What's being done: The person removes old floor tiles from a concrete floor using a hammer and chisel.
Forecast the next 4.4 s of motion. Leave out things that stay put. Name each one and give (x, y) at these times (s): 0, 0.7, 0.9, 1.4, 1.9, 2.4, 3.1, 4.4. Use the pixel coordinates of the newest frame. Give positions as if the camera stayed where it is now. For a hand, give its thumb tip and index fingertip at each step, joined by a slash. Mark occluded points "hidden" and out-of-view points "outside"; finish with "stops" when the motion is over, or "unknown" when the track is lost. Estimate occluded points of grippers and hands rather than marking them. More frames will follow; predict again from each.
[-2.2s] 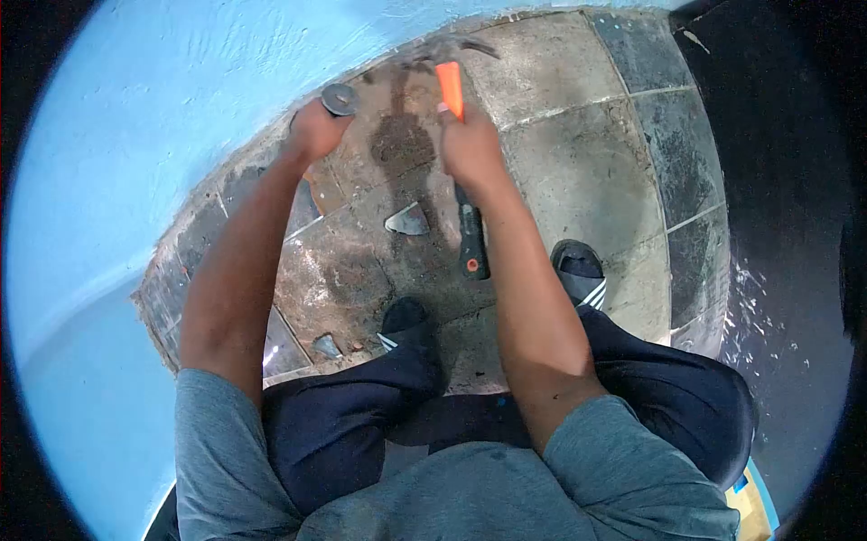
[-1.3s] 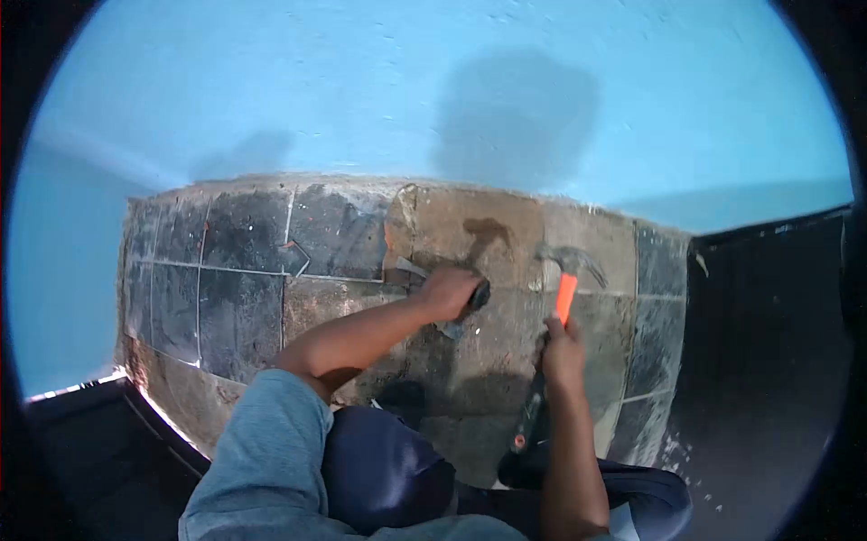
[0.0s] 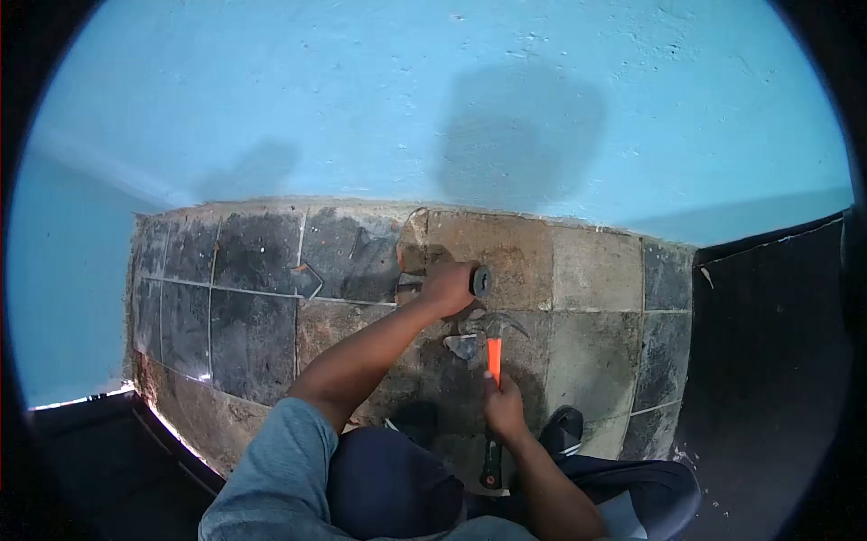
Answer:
claw hammer with orange and black handle: (493, 390) (520, 377) (594, 356) (534, 370) (548, 363) (536, 368) (568, 354) (513, 370)
chisel with round hand guard: (444, 284) (446, 288) (447, 289) (448, 289) (447, 296) (449, 295) (450, 295) (365, 233)
left hand: (476, 289)/(475, 275) (467, 302)/(477, 283) (465, 304)/(475, 283) (470, 302)/(478, 279) (470, 304)/(478, 283) (470, 302)/(477, 273) (470, 304)/(476, 280) (392, 213)/(378, 216)
right hand: (487, 372)/(489, 378) (518, 357)/(509, 368) (603, 337)/(589, 350) (529, 352)/(523, 361) (548, 344)/(539, 355) (534, 348)/(529, 358) (573, 334)/(562, 346) (508, 351)/(507, 361)

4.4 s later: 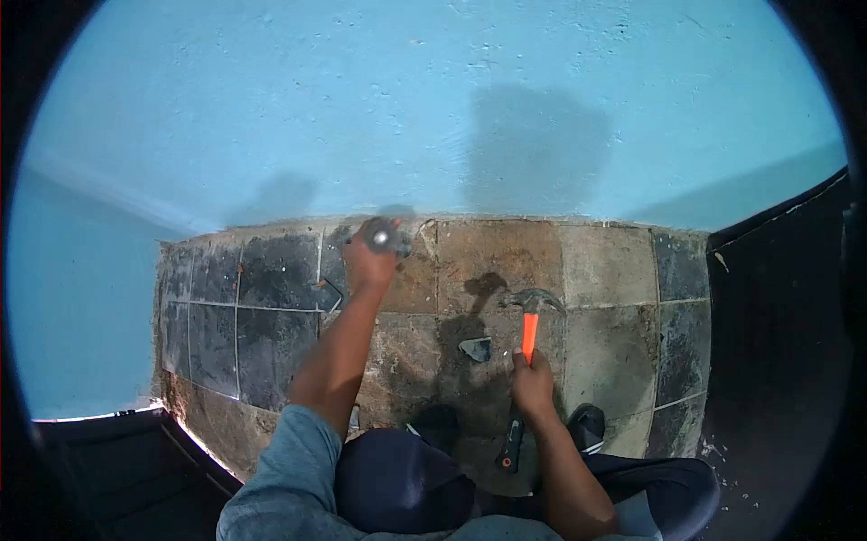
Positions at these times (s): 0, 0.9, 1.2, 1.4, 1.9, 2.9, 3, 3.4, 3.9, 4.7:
claw hammer with orange and black handle: (524, 368) (516, 364) (519, 364) (519, 362) (527, 367) (551, 290) (563, 288) (594, 316) (591, 320) (547, 320)
chisel with round hand guard: (375, 246) (279, 287) (301, 352) (327, 391) (439, 344) (288, 443) (298, 381) (463, 263) (458, 259) (457, 248)
dark angular tile shard: (328, 295) (328, 295) (330, 384) hidden hidden hidden hidden hidden hidden hidden
left hand: (398, 226)/(386, 230) (276, 260)/(286, 266) (317, 332)/(313, 344) (345, 398)/(333, 394) (470, 360)/(487, 347) (305, 443)/(298, 441) (320, 379)/(312, 373) (478, 279)/(493, 255) (470, 275)/(478, 255) (477, 256)/(474, 242)
right hand: (519, 349)/(519, 360) (508, 345)/(506, 356) (508, 344)/(507, 353) (510, 340)/(509, 350) (516, 345)/(517, 355) (551, 261)/(546, 273) (568, 257)/(562, 266) (599, 287)/(593, 297) (594, 296)/(593, 306) (545, 302)/(541, 308)

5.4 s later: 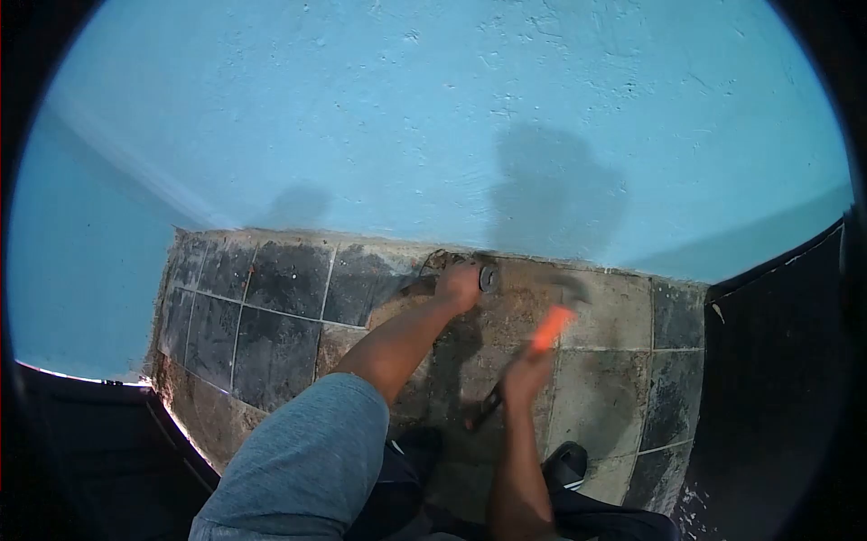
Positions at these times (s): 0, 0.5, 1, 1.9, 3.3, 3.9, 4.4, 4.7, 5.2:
claw hammer with orange and black handle: (531, 352) (524, 372) (595, 342) (603, 351) (516, 357) (511, 355) (536, 362) (556, 366) (554, 364)
chisel with round hand guard: (461, 279) (460, 289) (461, 279) (460, 282) (458, 285) (455, 286) (461, 299) (469, 282) (466, 282)
left hand: (477, 285)/(476, 276) (480, 307)/(485, 286) (479, 287)/(477, 278) (478, 288)/(477, 281) (481, 295)/(481, 288) (473, 295)/(473, 289) (477, 311)/(480, 303) (477, 297)/(488, 285) (478, 302)/(489, 282)
right hand: (542, 338)/(540, 342) (525, 354)/(520, 360) (604, 323)/(603, 316) (627, 342)/(612, 333) (522, 332)/(510, 349) (520, 340)/(514, 350) (547, 338)/(534, 352) (568, 346)/(554, 359) (564, 344)/(551, 357)

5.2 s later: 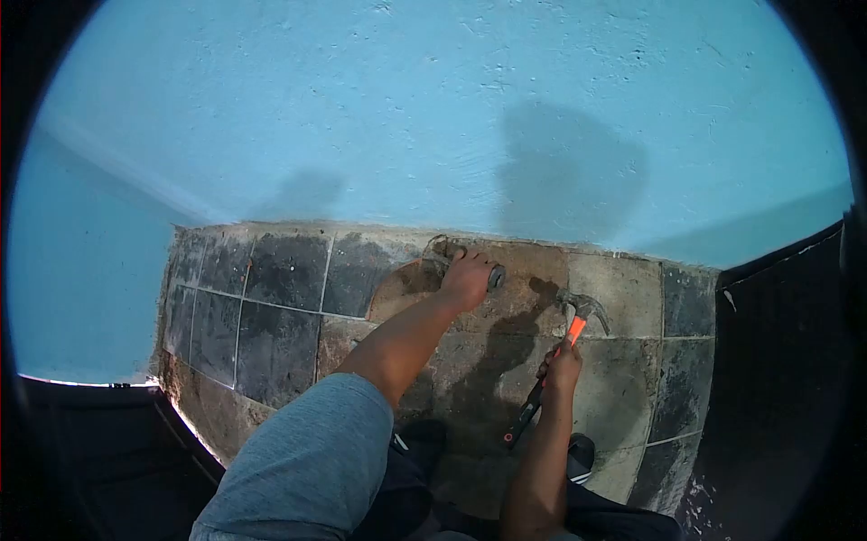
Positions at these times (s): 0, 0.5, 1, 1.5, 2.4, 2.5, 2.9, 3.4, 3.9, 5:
claw hammer with orange and black handle: (561, 356) (569, 347) (627, 345) (512, 365) (601, 356) (597, 355) (537, 346) (502, 358) (624, 352) (530, 356)
right hand: (571, 334)/(557, 348) (592, 329)/(574, 333) (662, 325)/(640, 328) (521, 340)/(508, 354) (631, 343)/(612, 341) (625, 346)/(606, 339) (547, 326)/(534, 335) (509, 335)/(498, 345) (660, 341)/(638, 338) (542, 335)/(528, 347)

